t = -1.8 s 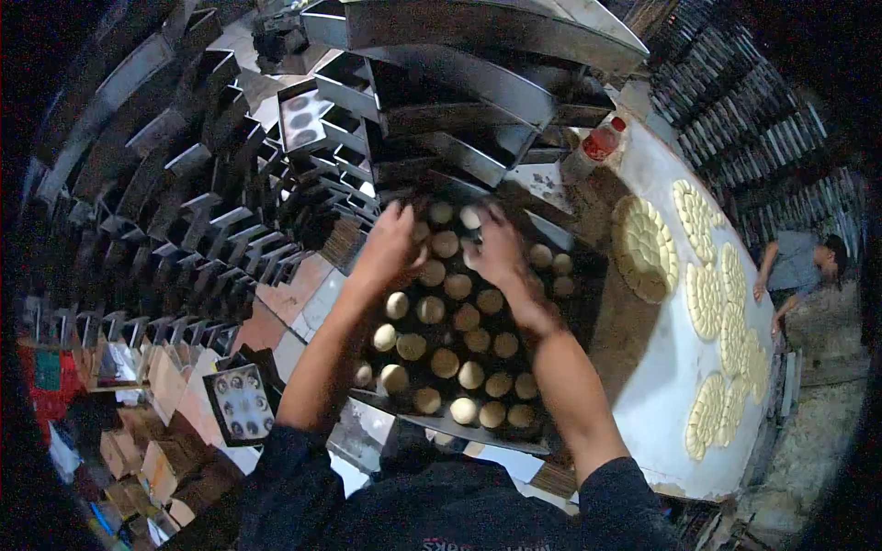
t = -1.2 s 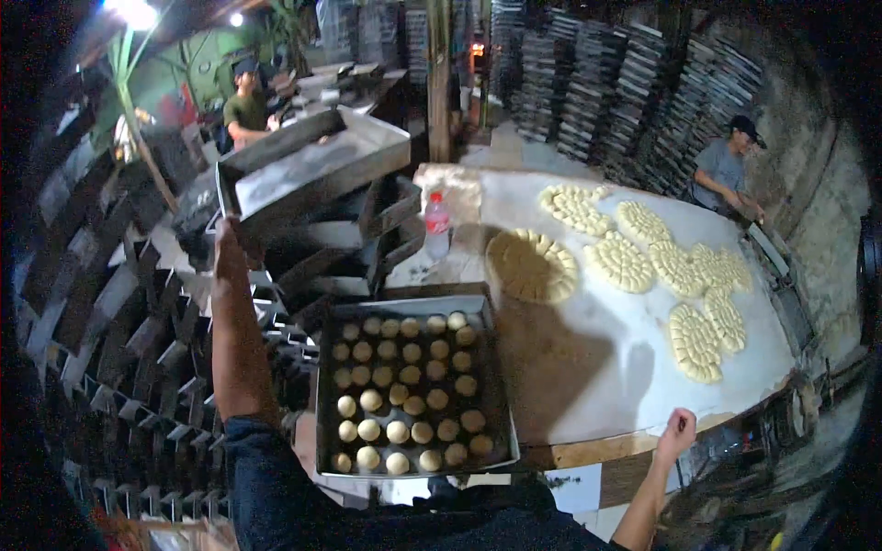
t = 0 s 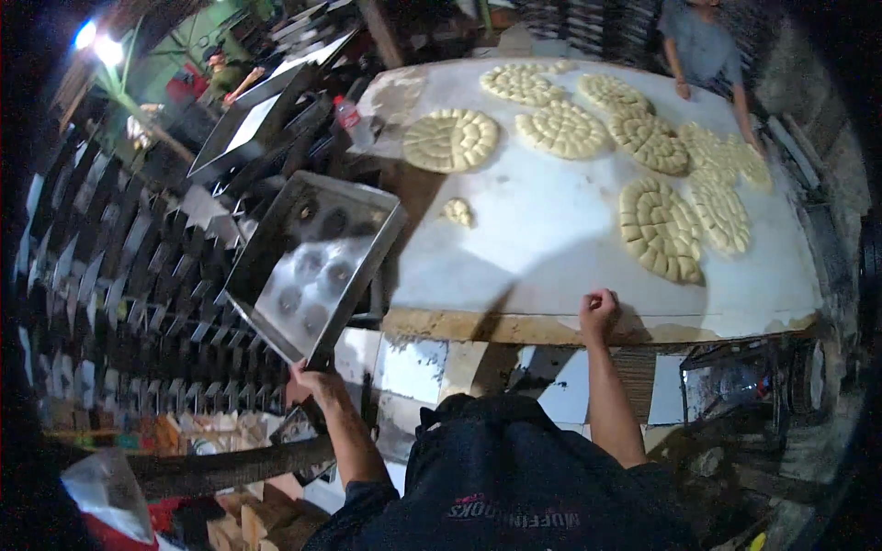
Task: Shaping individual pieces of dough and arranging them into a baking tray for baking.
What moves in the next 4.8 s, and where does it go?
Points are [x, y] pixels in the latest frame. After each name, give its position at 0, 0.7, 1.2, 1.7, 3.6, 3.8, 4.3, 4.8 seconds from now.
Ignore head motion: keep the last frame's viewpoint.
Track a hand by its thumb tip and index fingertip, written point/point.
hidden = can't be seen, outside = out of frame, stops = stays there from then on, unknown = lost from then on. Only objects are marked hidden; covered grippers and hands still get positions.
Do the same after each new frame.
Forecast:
stained metal baking tray: [314, 269] [325, 235] stops
dough ball: hidden hidden hidden [442, 175] [443, 246] hidden hidden hidden
dough ball: hidden hidden hidden hidden hidden hidden [546, 256] [324, 273]
left hand: [298, 358]/[305, 349] [428, 312]/[419, 304] [445, 156]/[450, 164] [426, 177]/[434, 180] [447, 272]/[447, 269] [479, 287]/[481, 281] [489, 295]/[489, 283] [310, 325]/[302, 301]
right hand: [591, 295]/[594, 297] [588, 287]/[593, 294] [574, 275]/[578, 279] [570, 254]/[572, 260] [569, 264]/[572, 257] [549, 275]/[551, 270] [548, 257]/[555, 253] [351, 279]/[349, 265]

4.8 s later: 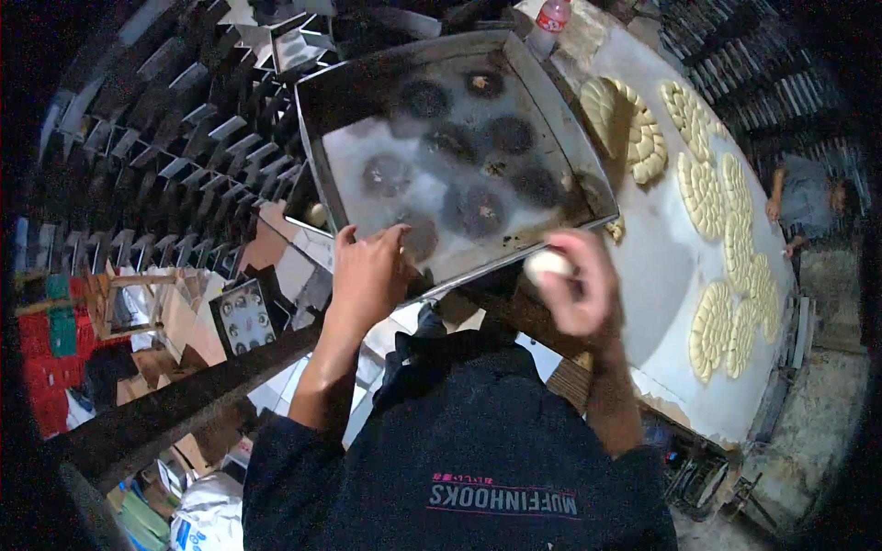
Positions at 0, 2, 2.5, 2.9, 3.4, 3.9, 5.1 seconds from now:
dough ball: [547, 267] [496, 298] stops
dough ball: hidden [498, 110] [599, 288] hidden hidden hidden [630, 306]
dough ball: hidden hidden [593, 286] [615, 303] [636, 321] [655, 337] hidden
left hand: [406, 269]/[407, 229] [489, 135]/[479, 133] [592, 286]/[594, 280] [529, 270]/[529, 255] [558, 311]/[563, 299] [556, 292]/[564, 283] [623, 309]/[614, 305]
right hand: [542, 270]/[547, 248] [665, 334]/[668, 333] [587, 289]/[602, 289] [644, 349]/[648, 351] [645, 348]/[649, 345] [657, 330]/[661, 330] [614, 228]/[619, 220]

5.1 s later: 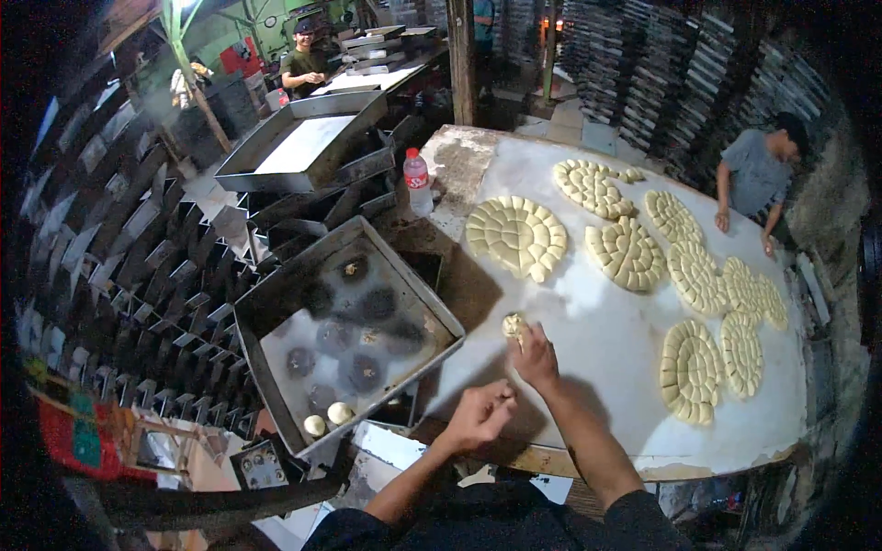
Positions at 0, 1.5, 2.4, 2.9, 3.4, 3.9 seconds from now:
dough ball: [506, 401] hidden hidden hidden [375, 389] [375, 389]
dough ball: hidden hidden hidden [433, 233] [455, 341] [499, 410]
left hand: [510, 405]/[506, 404] [504, 438]/[518, 422] [430, 333]/[422, 292] [438, 232]/[438, 235] [458, 331]/[460, 332] [505, 422]/[490, 411]
right hand: [511, 337]/[516, 328] [604, 401]/[607, 402] [565, 373]/[570, 374] [614, 427]/[618, 430] [601, 417]/[608, 419] [545, 434]/[560, 426]

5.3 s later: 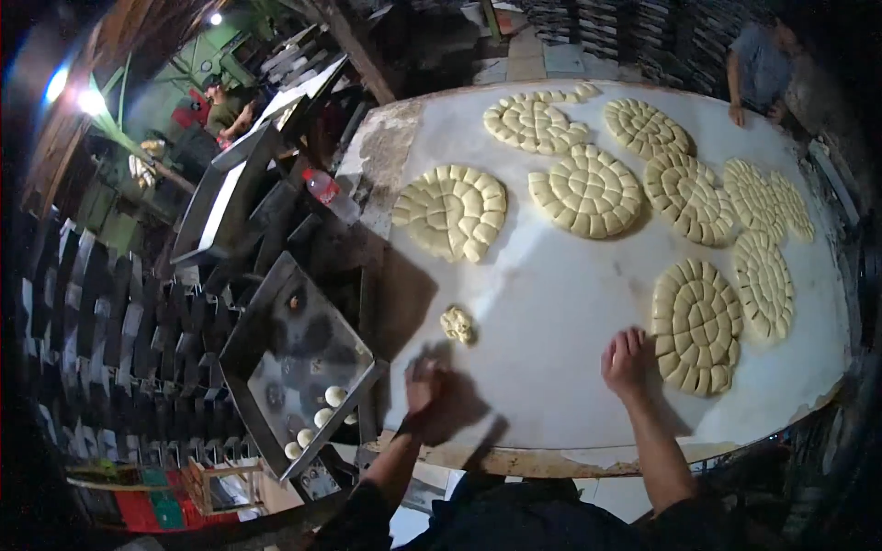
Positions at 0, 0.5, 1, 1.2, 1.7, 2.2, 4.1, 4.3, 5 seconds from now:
dough ball: hidden [444, 427] [355, 370] stops
dough ball: hidden [603, 394] [364, 357] stops
dough ball: hidden hidden hidden hidden [485, 228] [502, 293] hidden hidden hidden
dough ball: hidden hidden hidden hidden hidden hidden [581, 392] [532, 404] [307, 422]
left hand: [449, 377]/[442, 366] [419, 433]/[424, 413] [346, 382]/[320, 338] [411, 400]/[405, 371] [480, 216]/[478, 213] [488, 296]/[458, 297] [453, 411]/[455, 401] [465, 371]/[463, 364] [286, 435]/[280, 419]
right hand: [610, 348]/[614, 344] [586, 386]/[586, 384] [378, 369]/[379, 359] [529, 371]/[532, 370] [611, 397]/[616, 393] [617, 367]/[620, 368] [577, 385]/[581, 382] [577, 342]/[582, 340] [291, 437]/[281, 419]

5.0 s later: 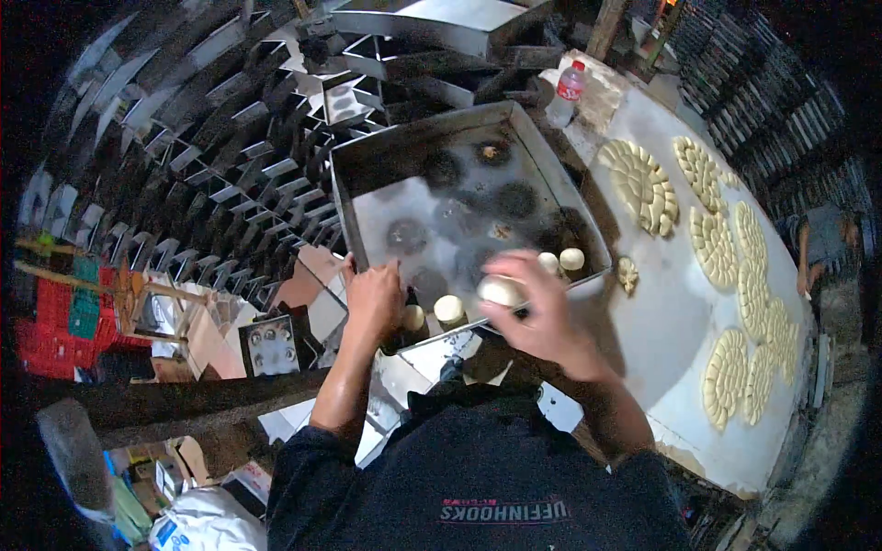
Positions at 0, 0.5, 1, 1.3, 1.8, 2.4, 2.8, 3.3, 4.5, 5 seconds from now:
dough ball: [502, 292] [428, 275] stops
dough ball: hidden hidden hidden [602, 186] [553, 285] [595, 330] [586, 306] [577, 287] hidden hidden
dough ball: hidden hidden hidden hidden hidden [665, 385] [652, 413] hidden hidden hidden
left hand: [400, 289]/[400, 266] [584, 350]/[590, 319] [614, 194]/[601, 194] [608, 194]/[601, 184] [527, 284]/[514, 269] [594, 323]/[578, 313] [574, 326]/[582, 305] [573, 310]/[575, 299] [609, 344]/[608, 331] [633, 361]/[628, 353]
right hand: [495, 303]/[502, 275] [643, 316]/[644, 320] [662, 415]/[668, 415] [669, 405]/[673, 406] [649, 383]/[647, 384] [680, 395]/[688, 393] [670, 404]/[676, 404] [680, 374]/[686, 372] [616, 329]/[608, 329] [643, 350]/[649, 357]

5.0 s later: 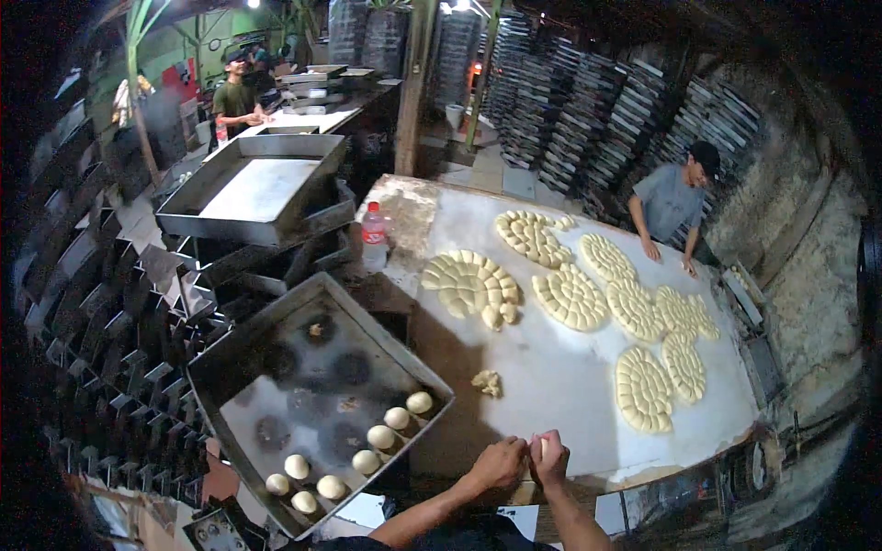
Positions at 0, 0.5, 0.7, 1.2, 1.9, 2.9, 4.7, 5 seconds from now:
dough ball: hidden hidden hidden hidden [418, 473] hidden [331, 449] [331, 449]
dough ball: hidden hidden [594, 451] [580, 451] [557, 452] [360, 428] stops
dough ball: hidden hidden hidden hidden hidden hidden [433, 452] [491, 448]
dough ball: hidden hidden hidden hidden hidden hidden [595, 463] [555, 447]
left hand: [526, 450]/[519, 446] [470, 448]/[464, 426] [448, 445]/[445, 429] [446, 435]/[445, 428] [402, 484]/[408, 455] [414, 275]/[410, 279] [446, 460]/[445, 439] [506, 443]/[501, 438]
right hand: [531, 436]/[542, 437] [588, 458]/[592, 460] [597, 446]/[599, 444] [593, 435]/[597, 431] [554, 444]/[549, 445] [573, 439]/[575, 441] [595, 458]/[602, 454] [556, 447]/[561, 442]

